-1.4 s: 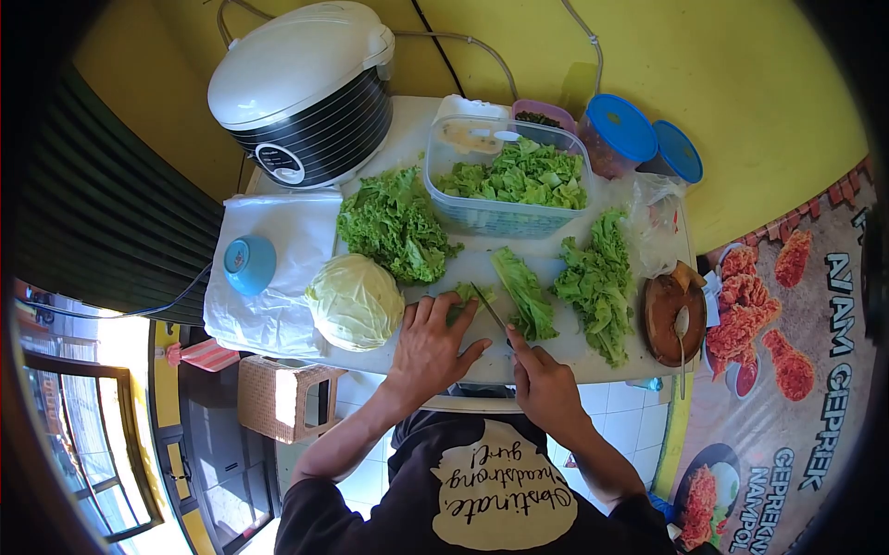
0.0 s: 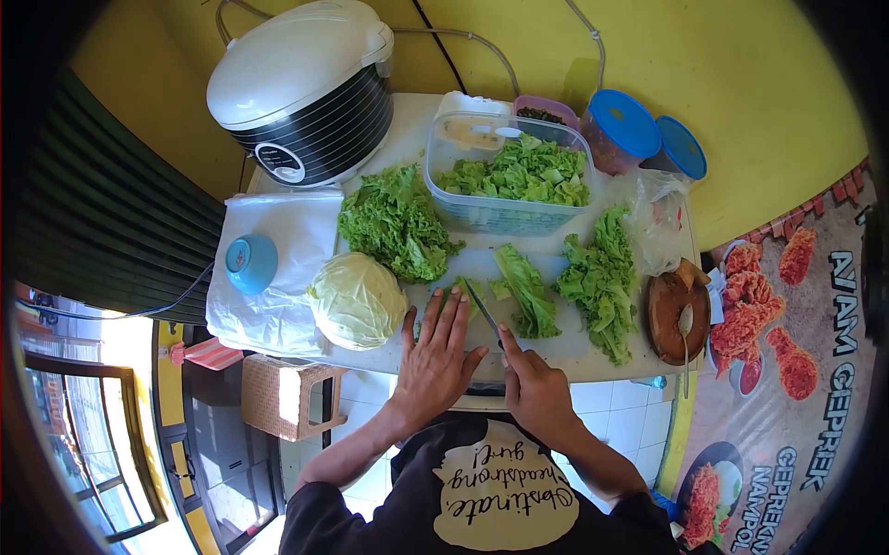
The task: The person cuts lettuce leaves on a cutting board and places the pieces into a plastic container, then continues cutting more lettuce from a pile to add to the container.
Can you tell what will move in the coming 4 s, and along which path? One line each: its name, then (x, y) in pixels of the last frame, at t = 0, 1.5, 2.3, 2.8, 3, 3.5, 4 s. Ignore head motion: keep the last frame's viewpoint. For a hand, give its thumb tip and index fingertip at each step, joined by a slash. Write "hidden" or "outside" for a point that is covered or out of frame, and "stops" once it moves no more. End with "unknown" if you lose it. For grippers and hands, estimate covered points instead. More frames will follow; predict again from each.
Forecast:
black-handled kitchen knife: (495, 327) (528, 329) (515, 335) (514, 340) (512, 332) (494, 324) (487, 314)
small lettuce leaf pieces: (463, 300) (456, 303) (473, 292) (484, 303) (481, 300) (473, 302) (474, 302)
left hand: (481, 348)/(459, 298) (478, 364)/(457, 309) (489, 326)/(484, 296) (467, 297)/(469, 261) (472, 290)/(469, 258) (467, 324)/(468, 308) (466, 325)/(470, 308)
right hand: (509, 368)/(503, 326) (537, 363)/(534, 324) (529, 371)/(525, 333) (532, 377)/(524, 339) (532, 373)/(523, 334) (514, 358)/(502, 323) (508, 352)/(495, 313)

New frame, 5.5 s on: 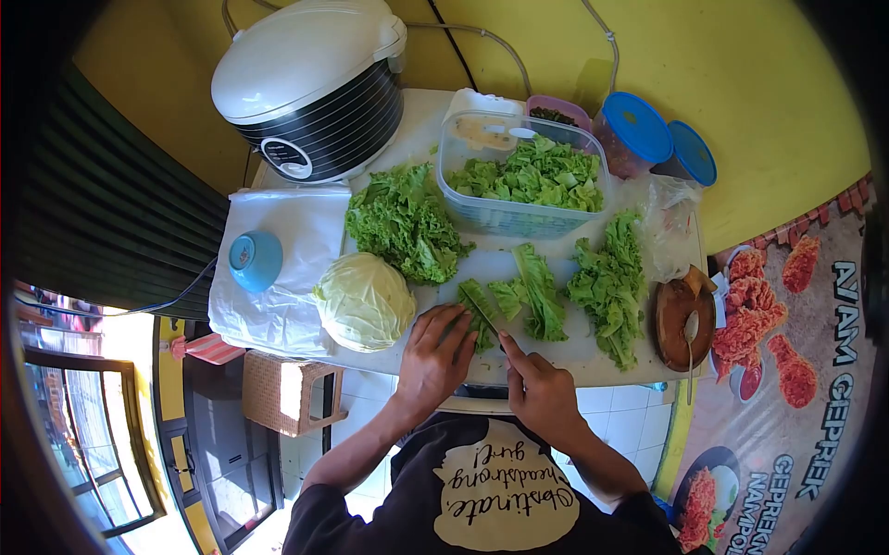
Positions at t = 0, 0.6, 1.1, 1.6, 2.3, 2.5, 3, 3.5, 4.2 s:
black-handled kitchen knife: (496, 330) (498, 334) (515, 337) (519, 342) (523, 279) (496, 280) (498, 336) (519, 336) (519, 345)
small lettuce leaf pieces: (476, 309) (478, 309) (475, 323) (476, 328) (478, 332) (470, 326) (461, 315) (468, 317) (468, 318)
left hand: (469, 336)/(468, 315) (470, 336)/(468, 315) (470, 338)/(468, 315) (466, 329)/(461, 305) (468, 328)/(455, 301) (477, 337)/(466, 298) (470, 319)/(456, 298) (465, 329)/(459, 302) (462, 324)/(451, 298)
right hand: (514, 371)/(504, 332) (516, 374)/(505, 334) (535, 380)/(531, 345) (538, 382)/(532, 347) (509, 333)/(516, 307) (503, 323)/(507, 300) (513, 374)/(507, 335) (535, 368)/(529, 330) (538, 376)/(527, 343)

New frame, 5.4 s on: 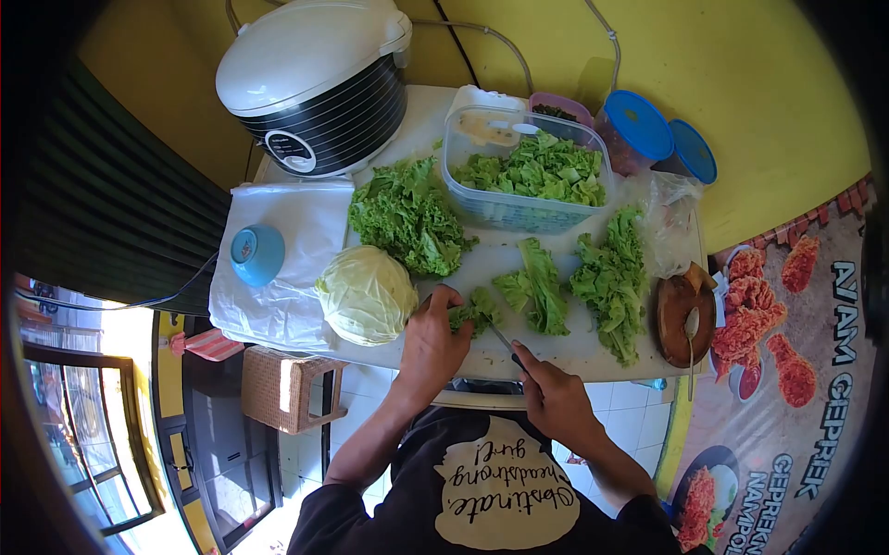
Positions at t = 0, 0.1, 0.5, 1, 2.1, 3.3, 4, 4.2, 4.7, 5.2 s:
black-handled kitchen knife: (507, 345) (505, 343) (505, 345) (520, 328) (493, 335) (520, 281) (501, 318) (509, 332) (496, 315) (527, 342)
left hand: (465, 322)/(454, 300) (465, 323)/(454, 300) (464, 325)/(454, 302) (480, 315)/(470, 296) (465, 314)/(454, 304) (484, 322)/(474, 309) (459, 316)/(453, 299) (459, 319)/(459, 305) (457, 318)/(466, 304) (457, 322)/(467, 305)
right hand: (527, 381)/(517, 341) (524, 381)/(516, 341) (522, 386)/(515, 347) (536, 374)/(534, 332) (507, 379)/(504, 336) (503, 332)/(514, 296) (518, 354)/(513, 313) (531, 368)/(521, 328) (522, 354)/(504, 314) (544, 372)/(533, 333)

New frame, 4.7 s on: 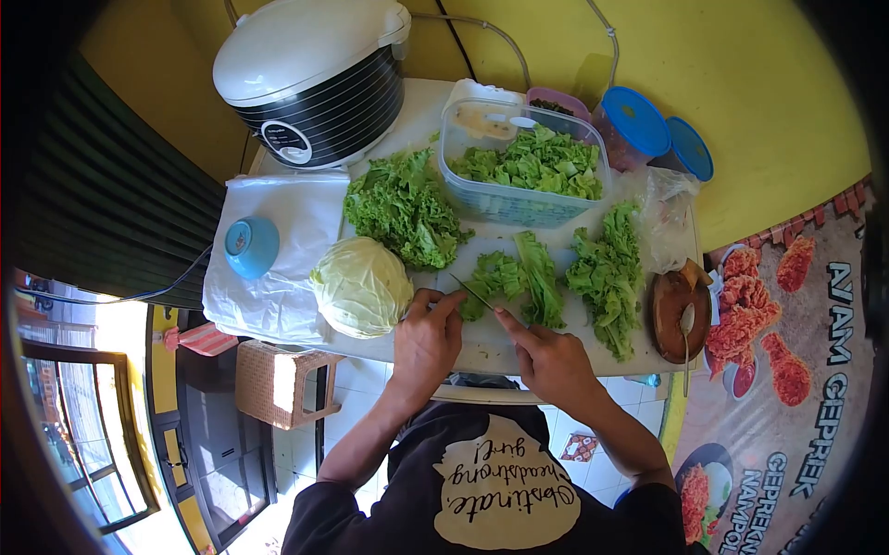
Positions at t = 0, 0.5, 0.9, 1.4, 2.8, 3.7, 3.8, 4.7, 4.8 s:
black-handled kitchen knife: (492, 308) (522, 335) (524, 319) (494, 329) (521, 305) (493, 341) (494, 341) (517, 346) (509, 349)
small lettuce leaf pieces: (472, 301) (474, 300) (474, 298) (463, 302) (468, 319) (457, 316) (458, 316) stops
left hand: (452, 311)/(462, 297) (452, 315)/(462, 298) (454, 313)/(461, 297) (454, 312)/(443, 296) (470, 321)/(467, 306) (458, 321)/(447, 317) (458, 320)/(447, 317) (456, 328)/(454, 310) (454, 325)/(453, 307)
right hand: (518, 347)/(500, 307) (540, 366)/(529, 327) (545, 360)/(537, 319) (522, 366)/(505, 328) (516, 345)/(522, 312) (516, 378)/(501, 342) (517, 379)/(502, 341) (542, 384)/(530, 352) (533, 383)/(522, 352)

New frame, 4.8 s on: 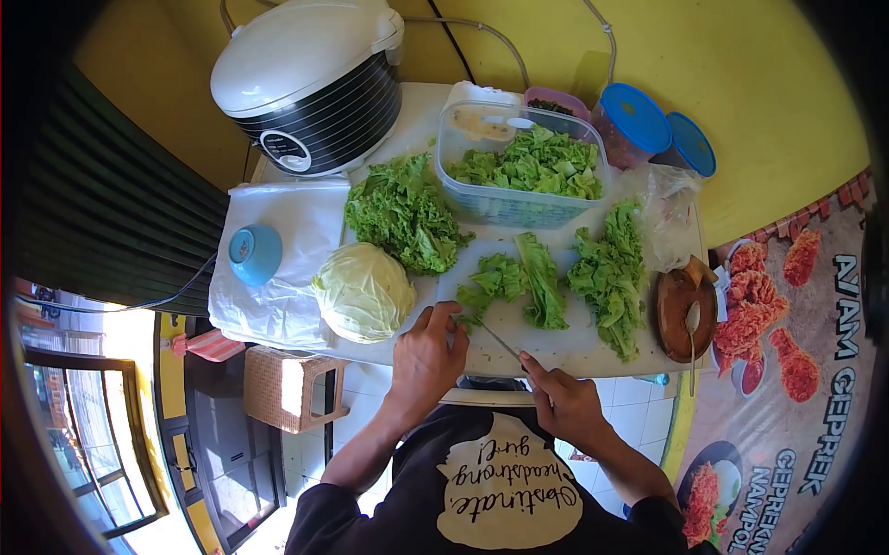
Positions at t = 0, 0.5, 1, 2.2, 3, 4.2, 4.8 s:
black-handled kitchen knife: (511, 351) (532, 335) (523, 348) (508, 352) (527, 331) (559, 319) (557, 320)
small lettuce leaf pieces: (467, 318) (481, 300) (470, 299) (471, 305) (499, 282) (499, 282) (486, 292)
left hand: (456, 328)/(455, 310) (466, 303)/(471, 276) (459, 310)/(456, 297) (458, 316)/(453, 309) (480, 330)/(473, 312) (491, 169)/(481, 154) (509, 278)/(514, 264)
right hand: (537, 385)/(524, 354) (546, 375)/(544, 338) (541, 380)/(535, 345) (530, 391)/(515, 353) (544, 370)/(539, 330) (566, 355)/(571, 318) (565, 355)/(566, 319)

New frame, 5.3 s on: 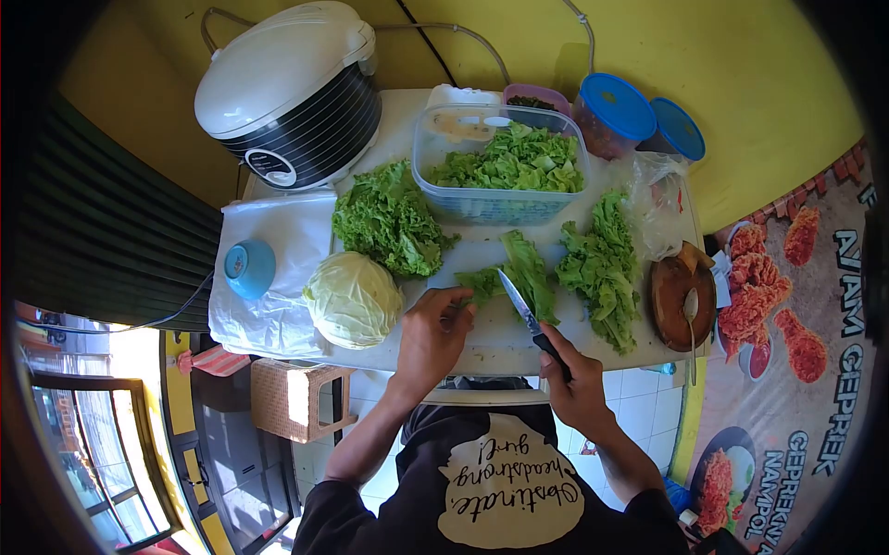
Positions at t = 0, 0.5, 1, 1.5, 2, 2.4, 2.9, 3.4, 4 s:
black-handled kitchen knife: (532, 322) (486, 295) (473, 292) (482, 337) (469, 333) (491, 347) (525, 315) (537, 305) (538, 306)
small lettuce leaf pieces: (464, 301) (473, 327) (459, 314) (448, 311) (443, 314) (443, 336) (462, 306) (481, 281) (481, 286)
left hand: (471, 311)/(464, 293) (474, 333)/(474, 315) (453, 325)/(440, 322) (444, 320)/(433, 309) (443, 320)/(434, 313) (444, 339)/(437, 331) (456, 316)/(455, 301) (479, 299)/(482, 275) (481, 287)/(481, 276)
right hand: (543, 361)/(543, 322) (497, 335)/(501, 326) (485, 311)/(484, 289) (513, 374)/(492, 338) (500, 373)/(477, 336) (522, 383)/(499, 347) (542, 355)/(539, 318) (546, 339)/(547, 305) (546, 339)/(548, 304)

